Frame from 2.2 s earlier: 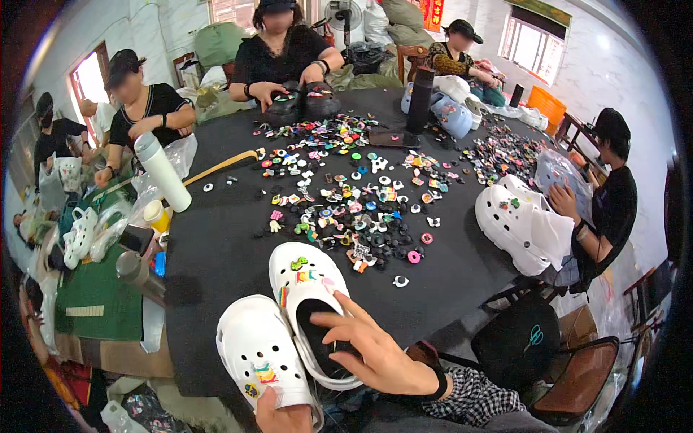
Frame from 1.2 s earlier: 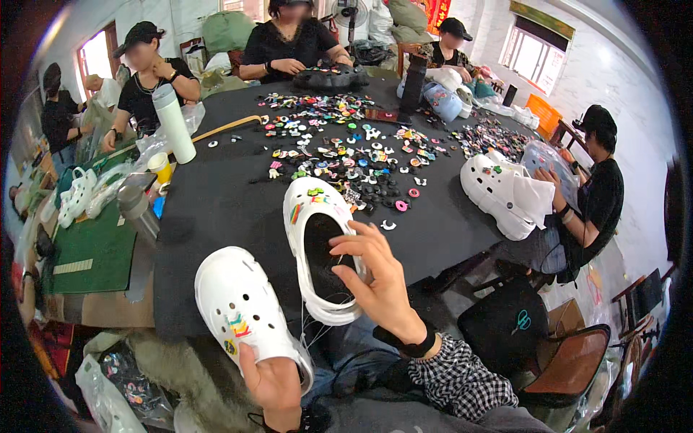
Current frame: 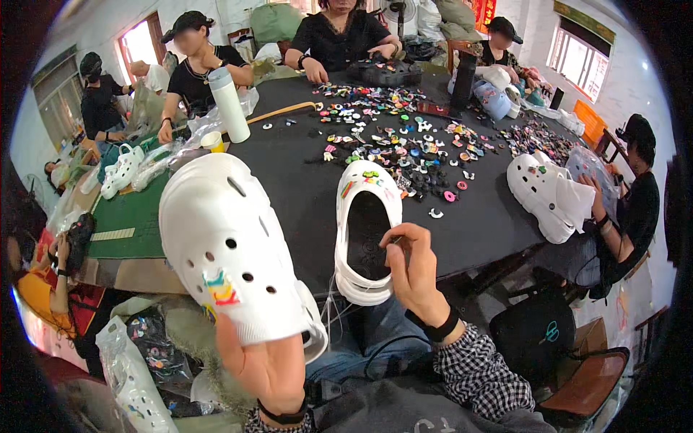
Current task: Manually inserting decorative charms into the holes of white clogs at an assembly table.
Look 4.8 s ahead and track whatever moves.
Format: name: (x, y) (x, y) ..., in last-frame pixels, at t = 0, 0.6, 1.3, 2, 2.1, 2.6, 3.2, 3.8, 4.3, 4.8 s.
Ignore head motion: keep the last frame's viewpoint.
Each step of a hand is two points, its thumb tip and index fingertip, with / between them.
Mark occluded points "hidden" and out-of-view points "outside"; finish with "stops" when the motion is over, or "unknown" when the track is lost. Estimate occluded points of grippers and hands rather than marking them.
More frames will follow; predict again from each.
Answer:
white clog with green dinosaur charm: (233, 254) (174, 252) (278, 288) (306, 266) (307, 267) (323, 270) (318, 274) (318, 282) (321, 289) (315, 281)
white clog with rainbow heart charm: (366, 229) (372, 237) (374, 243) (375, 218) (375, 219) (363, 202) stops
green dinosaur charm: hidden hidden (439, 260) (444, 214) (431, 223) (340, 279) (342, 278) hidden hidden hidden
left hand: (212, 322)/(218, 268) (152, 314)/(156, 263) (263, 310)/(273, 282) (312, 292)/(305, 266) (315, 297)/(307, 269) (349, 309)/(331, 278) (355, 308)/(334, 279) (356, 311)/(343, 288) (361, 311)/(348, 290) (345, 317)/(334, 293)
right hand: (387, 246)/(391, 232) (403, 184)/(414, 166) (433, 264)/(444, 251) (442, 219)/(447, 204) (450, 223)/(455, 208) (346, 286)/(347, 269) (352, 284)/(351, 272) (352, 285)/(319, 218) (357, 280)/(321, 223) (336, 286)/(299, 225)

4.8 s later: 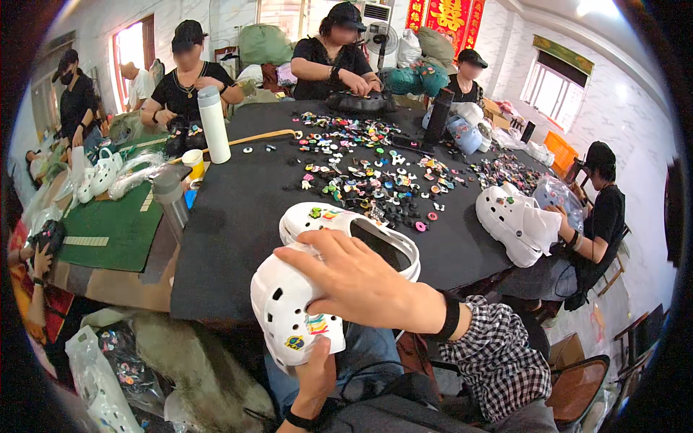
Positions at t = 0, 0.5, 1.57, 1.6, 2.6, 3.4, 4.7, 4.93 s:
white clog with green dinosaur charm: (295, 303) (281, 296) (270, 289) (272, 289) (284, 281) (282, 285) (90, 267) (114, 237)
white clog with rainbow heart charm: (352, 232) (339, 247) (349, 271) (349, 273) (352, 272) (353, 269) (114, 229) (140, 212)
green dinosaur charm: hidden (286, 283) (274, 270) (276, 269) (286, 255) (286, 249) hidden hidden
left hand: (323, 339)/(310, 317) (300, 336)/(295, 315) (323, 325)/(313, 313) (322, 324)/(313, 313) (324, 307)/(324, 309) (306, 358)/(302, 325) (138, 298)/(127, 275) (151, 305)/(143, 288)
right hand: (317, 308)/(285, 248) (366, 256)/(363, 227) (376, 355)/(367, 339) (374, 357)/(364, 340) (347, 364)/(328, 357) (338, 361)/(337, 352) (107, 258)/(99, 255) (138, 271)/(139, 267)

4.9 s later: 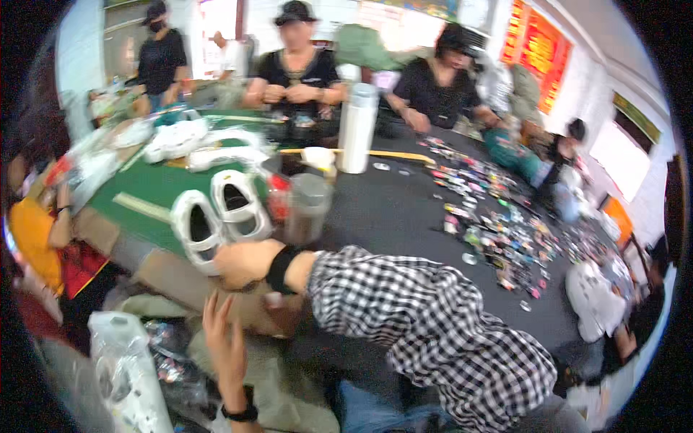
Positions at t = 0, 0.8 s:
white clog with green dinosaur charm: (198, 227) (277, 239)
white clog with rainbow heart charm: (240, 206) (309, 227)
left hand: (237, 321)/(230, 299) (303, 362)/(297, 342)
right hand: (226, 277)/(227, 271) (599, 275)/(605, 261)

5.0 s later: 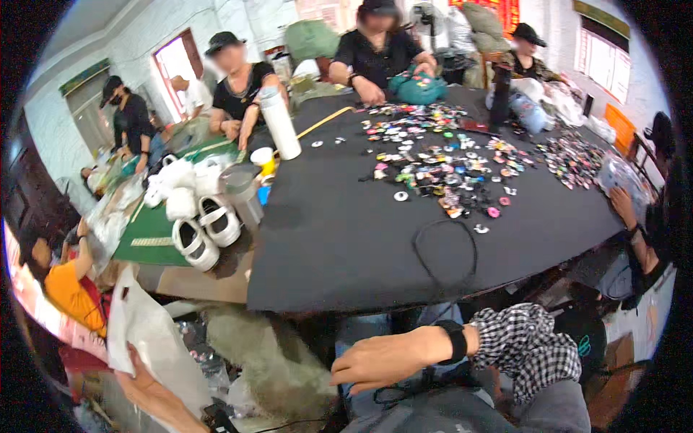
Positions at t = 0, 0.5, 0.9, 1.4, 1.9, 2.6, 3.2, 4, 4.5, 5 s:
clear plastic shoe bag: (152, 341) (371, 270) (372, 279) (366, 274) (365, 281) (331, 288) (389, 302) (368, 333) (382, 295) (348, 302)
white clog with star and avocado charms: (209, 374) (353, 282) (346, 300) (339, 292) (335, 290) (319, 303) (417, 336) (444, 344) (444, 316) (436, 340)
white clog with flower and balloon charms: hidden (337, 228) (350, 233) (345, 229) (342, 228) (332, 230) (402, 267) (437, 275) (443, 236) (428, 259)
left hand: (116, 369)/(119, 349) (357, 351)/(355, 341) (374, 353)/(376, 344) (370, 351)/(372, 339) (385, 359)/(381, 352) (390, 370)/(387, 358) (290, 318)/(292, 295) (251, 314)/(267, 310) (304, 363)/(302, 340) (234, 331)/(245, 327)
right hand: (357, 391)/(337, 378) (450, 370)/(428, 348) (654, 266)/(650, 259) (444, 329)/(440, 317) (432, 295)/(421, 261) (397, 289)/(395, 258) (488, 282)/(478, 267) (509, 285)/(511, 268) (524, 267)/(527, 251) (517, 277)/(518, 262)

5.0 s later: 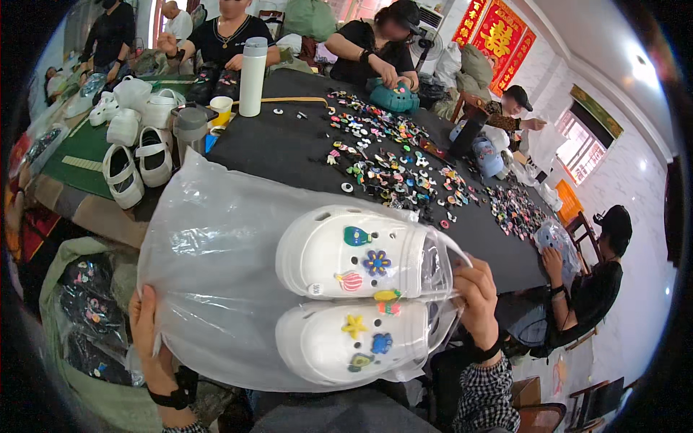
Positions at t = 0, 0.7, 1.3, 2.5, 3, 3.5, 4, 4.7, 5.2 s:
clear plastic shoe bag: (292, 276) (158, 307) (50, 268) (97, 144) (86, 166) stops
white clog with star and avocado charms: (357, 339) (413, 306) (398, 298) (292, 277) (293, 261) (260, 252) (261, 253) (250, 244) (249, 240)
white clog with flower and balloon charms: (363, 255) (398, 231) (396, 227) (314, 196) (323, 192) (338, 245) (340, 244) (336, 250) (344, 255)
left hand: (144, 286)/(156, 284) (66, 335)/(57, 315) (35, 238)/(20, 236) (88, 175)/(74, 160) (181, 253)/(186, 235) (266, 263)/(249, 212) (240, 267)/(258, 223) (224, 254)/(231, 228) (232, 258)/(235, 232)
right hand: (448, 293)/(453, 279) (468, 260)/(471, 245) (461, 252)/(475, 252) (356, 248)/(364, 234) (357, 223)/(366, 231) (290, 311)/(310, 299) (334, 308)/(336, 282) (364, 272)/(356, 243) (368, 289)/(365, 266)

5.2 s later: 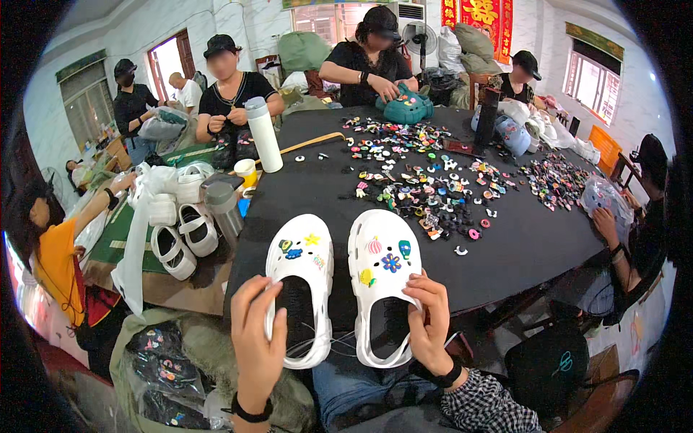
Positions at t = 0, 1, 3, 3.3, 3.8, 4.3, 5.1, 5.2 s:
white clog with star and avocado charms: (299, 287) (303, 285) (285, 291) stops
white clog with flower and balloon charms: (386, 284) (383, 283) (370, 280) (367, 280) (370, 285) (371, 287) (357, 297) (352, 293)
left hand: (280, 310)/(277, 288) (366, 346)/(354, 318) (382, 313)/(379, 299) (382, 321)/(384, 317) (387, 328)/(388, 327) (394, 336)/(398, 327) (376, 350)/(373, 339) (361, 348)/(358, 339)
right hand: (416, 309)/(407, 290) (407, 320)/(416, 303) (493, 266)/(488, 253) (520, 198)/(516, 189) (486, 223)/(483, 218) (494, 238)/(491, 233) (489, 237)/(484, 235) (494, 230)/(489, 229)

